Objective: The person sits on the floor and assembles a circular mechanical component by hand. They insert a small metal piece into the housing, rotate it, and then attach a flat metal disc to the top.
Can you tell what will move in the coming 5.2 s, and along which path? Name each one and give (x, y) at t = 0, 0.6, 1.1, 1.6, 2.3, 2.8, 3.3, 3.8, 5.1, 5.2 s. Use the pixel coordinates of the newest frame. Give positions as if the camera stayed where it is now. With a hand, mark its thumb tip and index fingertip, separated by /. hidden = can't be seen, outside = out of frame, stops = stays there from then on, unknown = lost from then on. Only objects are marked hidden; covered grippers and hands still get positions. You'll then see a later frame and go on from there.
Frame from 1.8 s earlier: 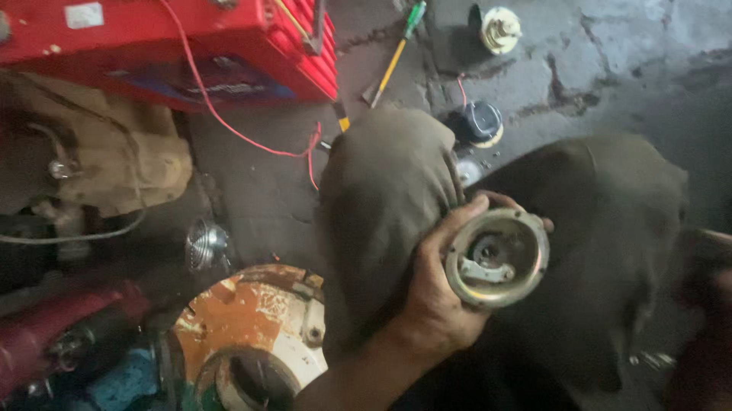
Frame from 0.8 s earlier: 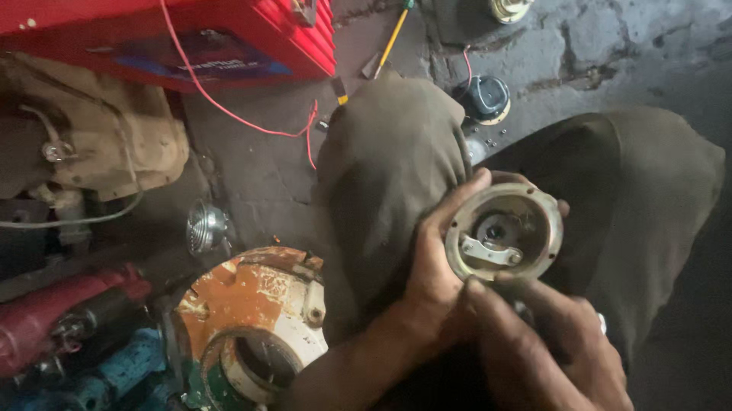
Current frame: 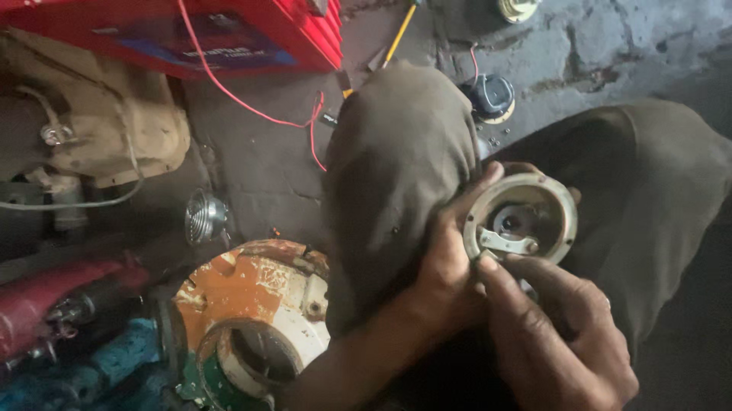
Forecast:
round metal horn housing: (520, 224) (526, 225) (531, 213) (523, 204) (523, 219) (517, 215) (522, 210) (522, 214) (505, 138) (470, 90)
small grey sandpaper strip: (487, 257) (482, 245) (482, 209) (482, 172) hidden hidden hidden hidden hidden hidden
left hand: (485, 171)/(525, 177) (480, 176)/(531, 184) (520, 202)/(535, 189) (495, 181)/(533, 193) (505, 193)/(537, 203) (498, 183)/(532, 185) (479, 190)/(521, 182) (485, 176)/(529, 179) (408, 79)/(512, 85) (355, 42)/(471, 43)
right hand: (490, 276)/(489, 255) (492, 261)/(490, 239) (509, 234)/(494, 216) (503, 235)/(483, 210) (524, 229)/(502, 212) (508, 223)/(485, 205) (496, 214)/(483, 188) (505, 218)/(493, 195) outside outside

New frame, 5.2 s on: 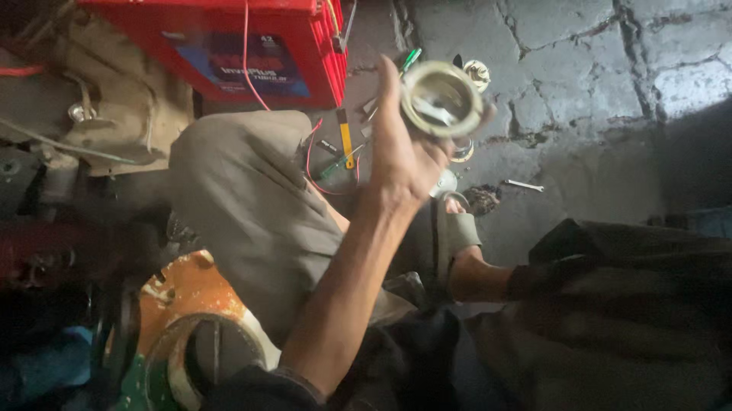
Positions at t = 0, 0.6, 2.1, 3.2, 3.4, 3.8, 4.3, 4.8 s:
round metal horn housing: (440, 99) (416, 161) (433, 156) stops
flat silver metal disc: (444, 183) (444, 183) (470, 155) (466, 161) stops
left hand: (376, 63)/(442, 73) (413, 146)/(415, 143) (431, 145)/(430, 145) stops
right hand: (600, 165)/(590, 158) (528, 138)/(525, 134) (451, 158)/(451, 160) (450, 169)/(447, 169) (443, 166)/(440, 170) stops

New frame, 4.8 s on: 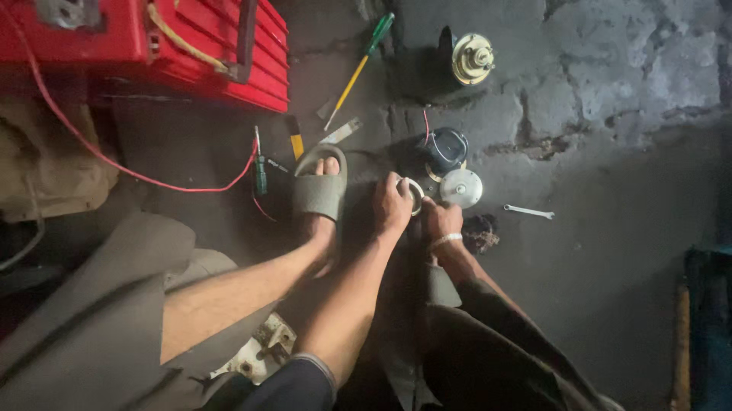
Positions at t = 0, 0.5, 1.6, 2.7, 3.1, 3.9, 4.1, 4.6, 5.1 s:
round metal horn housing: (407, 196) (413, 197) (413, 203) (417, 200) (406, 198) (401, 204) (401, 204) (401, 207) (391, 210)
left hand: (407, 180)/(401, 181) (411, 179)/(404, 179) (412, 185)/(404, 186) (415, 183)/(408, 184) (394, 188)/(391, 186) (392, 189)/(387, 191) (391, 188)/(386, 190) (392, 192)/(387, 193) (376, 211)/(384, 194)
right hand: (427, 199)/(430, 211) (428, 201)/(425, 209) (428, 205)/(423, 218) (430, 206)/(425, 217) (425, 198)/(426, 209) (413, 205)/(417, 217) (410, 210)/(415, 220) (411, 211)/(418, 224) (410, 204)/(414, 205)

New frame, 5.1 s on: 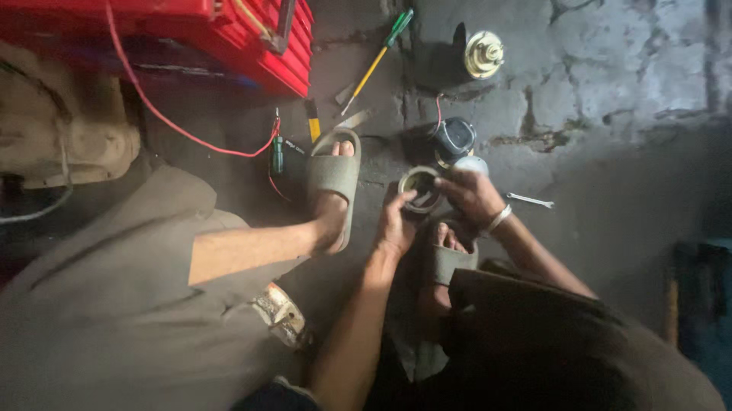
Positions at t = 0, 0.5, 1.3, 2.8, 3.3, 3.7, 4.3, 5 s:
round metal horn housing: (420, 190) (439, 174) (383, 173) (394, 175) (388, 173) (389, 175) (371, 156) (378, 155)
small grey sandpaper strip: hidden hidden hidden hidden hidden hidden (450, 163) (426, 161)
left hand: (407, 189)/(413, 176) (408, 155)/(428, 143) (353, 154)/(375, 141) (372, 152)/(392, 144) (363, 148)/(379, 140) (362, 146)/(377, 141) (347, 127)/(355, 122) (359, 122)/(375, 106)
right hand: (437, 185)/(439, 187) (449, 158)/(467, 145) (404, 168)/(442, 160) (405, 165)/(440, 146) (403, 186)/(434, 178) (413, 185)/(431, 181) (454, 172)/(459, 159) (425, 173)/(431, 161)

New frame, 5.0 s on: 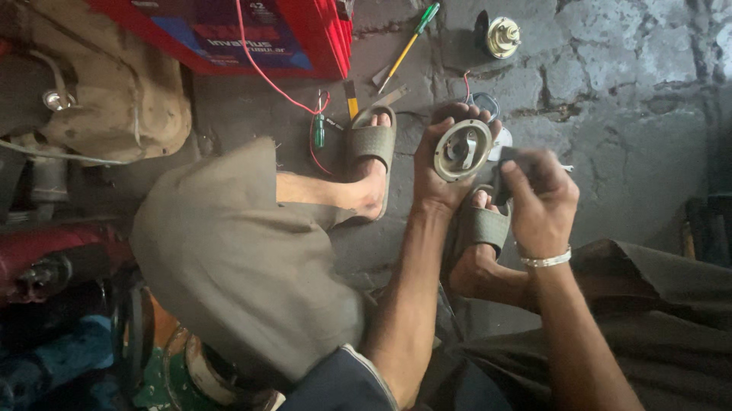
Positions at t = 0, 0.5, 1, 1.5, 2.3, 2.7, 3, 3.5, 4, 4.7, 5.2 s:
round metal horn housing: (462, 150) (467, 151) (467, 150) (442, 163) (442, 169) (438, 169) (437, 169) (438, 167) (438, 174) (444, 180) (445, 184)
small grey sandpaper strip: (508, 155) (462, 166) hidden hidden hidden hidden hidden hidden hidden hidden hidden
left hand: (446, 123)/(461, 110) (444, 126)/(463, 113) (468, 148)/(470, 130) (433, 142)/(446, 137) (454, 163)/(448, 148) (461, 176)/(444, 149) (463, 177)/(444, 154) (453, 170)/(444, 151) (431, 156)/(437, 153) (454, 177)/(443, 162) (427, 156)/(435, 159)
right hand: (507, 165)/(512, 155) (463, 173)/(465, 161) (452, 152)/(479, 131) (437, 168)/(452, 149) (436, 159)/(446, 148) (433, 157)/(447, 147) (433, 157)/(443, 147) (432, 157)/(443, 143) (430, 160)/(445, 150) (432, 174)/(439, 162) (433, 176)/(443, 163)

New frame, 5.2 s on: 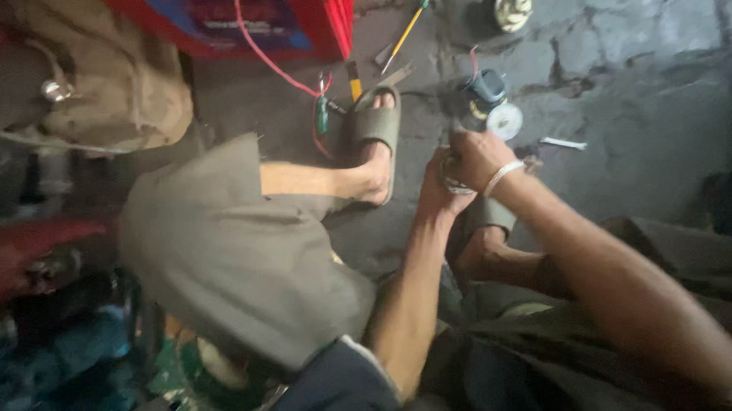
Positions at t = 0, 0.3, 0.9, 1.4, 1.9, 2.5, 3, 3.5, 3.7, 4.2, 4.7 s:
round metal horn housing: (461, 171) (459, 170) (459, 164) (451, 144) (455, 130) (464, 127) (468, 138) (487, 141) (490, 140) (488, 139) (482, 135)
small grey sandpaper strip: hidden hidden hidden (555, 117) (533, 160) (526, 166) (488, 171) (476, 163) (472, 161) (469, 164) (477, 159)
left hand: (444, 141)/(451, 145) (442, 146)/(456, 144) (464, 162)/(459, 150) (438, 115)/(459, 109) (427, 94)/(455, 89) (439, 94)/(466, 92) (432, 112)/(459, 113) (482, 117)/(497, 116) (495, 113)/(507, 116) (493, 106)/(500, 108) (483, 103)/(492, 99)
right hand: (449, 163)/(459, 149) (448, 170)/(454, 157) (449, 157)/(454, 145) (554, 116)/(561, 119) (548, 171)/(544, 160) (541, 186)/(537, 166) (503, 175)/(507, 164) (495, 173)/(493, 158) (487, 182)/(482, 159) (485, 176)/(478, 157) (491, 173)/(483, 156)

